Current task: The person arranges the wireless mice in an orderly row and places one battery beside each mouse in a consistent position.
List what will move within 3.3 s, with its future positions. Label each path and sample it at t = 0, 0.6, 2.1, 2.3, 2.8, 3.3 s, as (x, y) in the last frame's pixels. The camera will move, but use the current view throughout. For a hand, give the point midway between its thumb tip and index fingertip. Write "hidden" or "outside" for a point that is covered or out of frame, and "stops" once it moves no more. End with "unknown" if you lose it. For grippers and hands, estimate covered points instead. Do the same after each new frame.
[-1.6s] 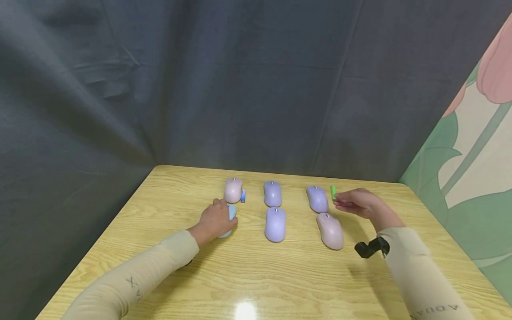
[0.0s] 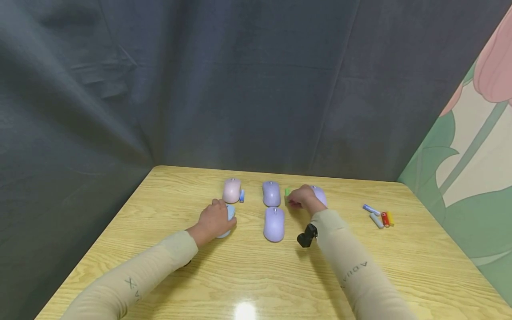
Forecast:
right hand: (297, 197) (293, 202) (293, 202) (294, 199) (301, 190) (327, 190)

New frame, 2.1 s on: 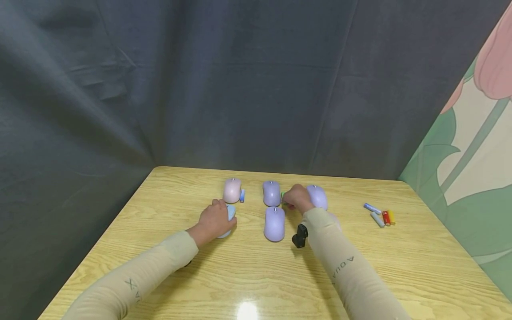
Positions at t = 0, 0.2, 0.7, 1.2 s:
right hand: (293, 201) (294, 199) (301, 189) (327, 190)

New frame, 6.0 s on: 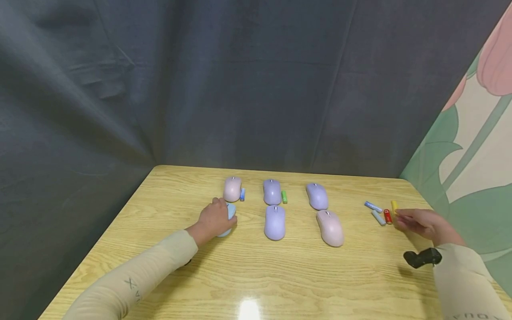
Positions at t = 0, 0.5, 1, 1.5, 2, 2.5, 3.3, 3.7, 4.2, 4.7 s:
yellow battery: hidden (385, 203) (370, 199) (354, 197) (341, 199) (336, 201) (331, 202) stops

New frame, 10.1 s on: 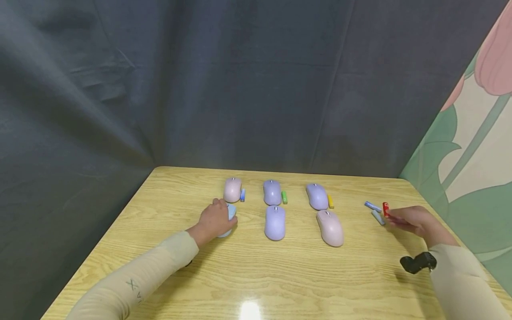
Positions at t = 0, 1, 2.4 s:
red battery: (386, 210) (364, 202) (300, 211)
right hand: (392, 214) (370, 206) (308, 214)

